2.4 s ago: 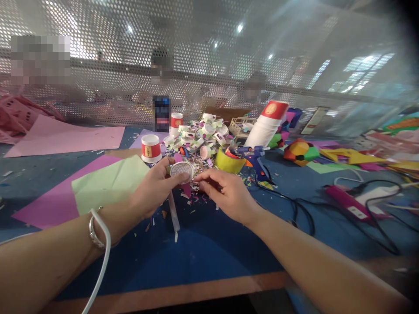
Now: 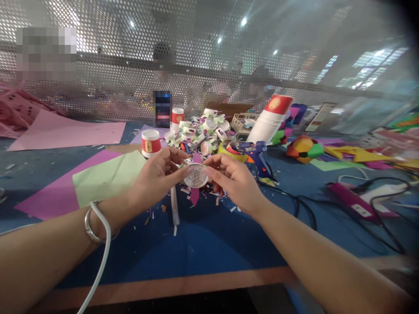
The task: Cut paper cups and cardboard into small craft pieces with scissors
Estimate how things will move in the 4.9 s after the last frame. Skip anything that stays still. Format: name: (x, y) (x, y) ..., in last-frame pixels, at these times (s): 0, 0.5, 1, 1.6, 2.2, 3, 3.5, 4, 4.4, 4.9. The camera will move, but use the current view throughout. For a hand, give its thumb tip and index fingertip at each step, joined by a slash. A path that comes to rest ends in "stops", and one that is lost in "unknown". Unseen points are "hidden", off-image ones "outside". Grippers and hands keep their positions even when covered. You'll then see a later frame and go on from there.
paper cup base with purple strip: (196, 175) (196, 175) (195, 180) (192, 189) (191, 191) (192, 195) (192, 195) (191, 189) (191, 185) (196, 188)
left hand: (193, 167)/(187, 160) (192, 167)/(186, 158) (197, 171)/(190, 160) (200, 183)/(192, 159) (200, 184)/(196, 165) (201, 186)/(197, 172) (202, 187)/(195, 181) (202, 182)/(195, 177) (198, 176)/(192, 166) (203, 180)/(197, 164)
right hand: (204, 169)/(205, 167) (204, 168)/(203, 166) (202, 172)/(202, 171) (195, 180)/(198, 179) (198, 176)/(199, 181) (196, 179)/(200, 183) (196, 179)/(198, 182) (198, 176)/(199, 178) stops

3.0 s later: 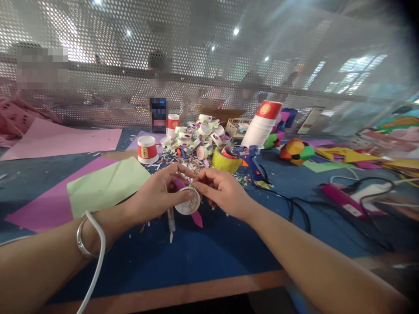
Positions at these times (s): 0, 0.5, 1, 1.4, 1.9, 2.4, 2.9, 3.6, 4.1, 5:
paper cup base with purple strip: (187, 201) (188, 200) (186, 194) (186, 190) (191, 193) (185, 181) (187, 184) (182, 177) (186, 174) (185, 163)
left hand: (196, 191)/(193, 177) (197, 192)/(190, 187) (196, 187)/(190, 182) (193, 181)/(187, 171) (197, 185)/(192, 169) (188, 172)/(180, 155) (191, 177)/(184, 160) (188, 174)/(180, 155) (186, 171)/(174, 153) (166, 159)/(151, 144)
right hand: (191, 184)/(195, 188) (191, 184)/(193, 187) (193, 181)/(195, 183) (195, 179)/(195, 181) (194, 181)/(196, 181) (198, 173)/(201, 186) (196, 175)/(197, 182) (196, 177)/(199, 184) (196, 175)/(202, 185) (196, 165)/(201, 175)

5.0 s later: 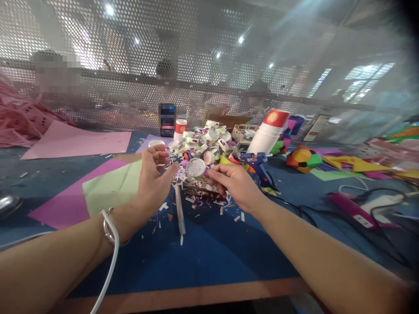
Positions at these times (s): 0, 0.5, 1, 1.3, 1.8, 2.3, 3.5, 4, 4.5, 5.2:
paper cup base with purple strip: (196, 167) (193, 125) hidden hidden hidden hidden hidden hidden hidden hidden
left hand: (177, 164)/(164, 148) (185, 168)/(175, 152) (190, 170)/(192, 171) (190, 170)/(190, 166) (194, 177)/(197, 176) (192, 178)/(196, 180) (186, 181)/(184, 186) (182, 177)/(181, 187) (194, 178)/(192, 177) (198, 176)/(191, 182)
right hand: (207, 170)/(211, 180) (196, 127)/(195, 130) (196, 147)/(192, 149) (195, 166)/(198, 175) (194, 174)/(202, 186) (194, 174)/(203, 186) (190, 178)/(196, 192) (192, 175)/(201, 189) (193, 174)/(201, 186) (192, 179)/(200, 190)

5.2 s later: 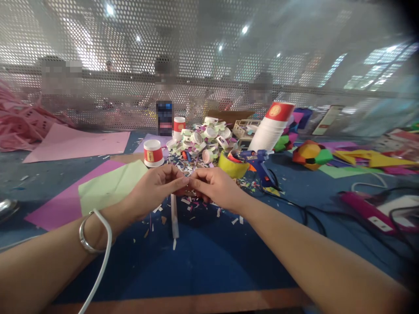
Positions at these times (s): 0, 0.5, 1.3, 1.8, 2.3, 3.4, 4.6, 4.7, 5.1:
white glue stick: (174, 215) (174, 215) (174, 215) (174, 215) (174, 215) (180, 212) (180, 198) (179, 196) (173, 196)
left hand: (190, 177)/(184, 183) (181, 164)/(177, 172) (180, 179)/(180, 175) (180, 198)/(177, 195) (171, 203)/(175, 201) (170, 203)/(178, 200) (187, 219)/(195, 227) (189, 219)/(193, 225) (187, 225)/(190, 228)
right hand: (184, 180)/(194, 192) (189, 172)/(199, 187) (194, 181)/(203, 188) (196, 187)/(202, 192) (196, 187)/(203, 192) (196, 192)/(202, 194) (199, 199)/(205, 200) (199, 200)/(205, 201) (196, 202)/(200, 208)

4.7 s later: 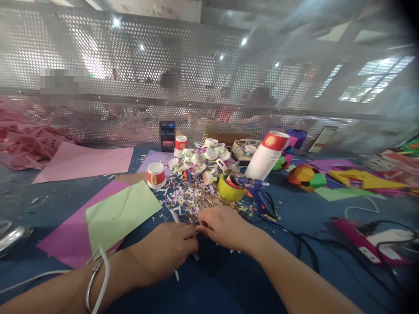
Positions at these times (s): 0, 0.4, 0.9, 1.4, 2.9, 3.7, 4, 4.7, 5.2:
white glue stick: (181, 229) (176, 229) (183, 217) (205, 213) (207, 217) stops
brown cardboard piece: (132, 178) (132, 178) (132, 178) (132, 178) hidden hidden (131, 177) (126, 165) (106, 148)
light green paper sheet: (121, 213) (121, 213) (121, 213) (121, 213) hidden hidden (119, 222) (118, 214) (115, 215)
left hand: (190, 250)/(194, 255) (188, 256)/(191, 259) (200, 258)/(203, 263) (205, 262)/(209, 252) unknown
right hand: (199, 227)/(205, 229) (196, 231)/(200, 237) (181, 228)/(193, 237) (208, 216)/(218, 218) stops

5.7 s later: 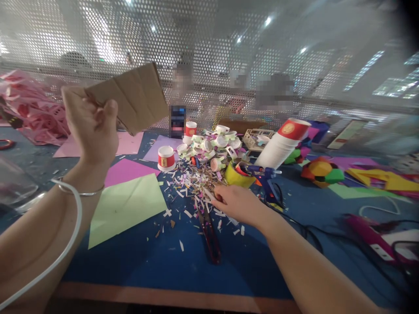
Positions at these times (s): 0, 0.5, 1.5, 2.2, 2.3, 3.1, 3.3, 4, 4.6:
brown cardboard piece: (131, 99) (173, 143) (195, 201) (188, 231) (186, 233) (187, 247) (189, 250) (201, 259) (199, 238)
left hand: (121, 104)/(99, 97) (156, 128)/(145, 127) (189, 191)/(189, 176) (199, 200)/(192, 203) (200, 201)/(191, 205) (204, 203)/(191, 208) (204, 206)/(193, 212) (209, 201)/(201, 210) (206, 193)/(195, 203)
right hand: (215, 199)/(222, 203) (214, 200)/(223, 203) (213, 182)/(216, 182) (199, 208)/(207, 206) (198, 210)/(206, 208) (200, 213)/(209, 216) (199, 219)/(210, 221) (204, 213)/(220, 219) (201, 208)/(212, 208)

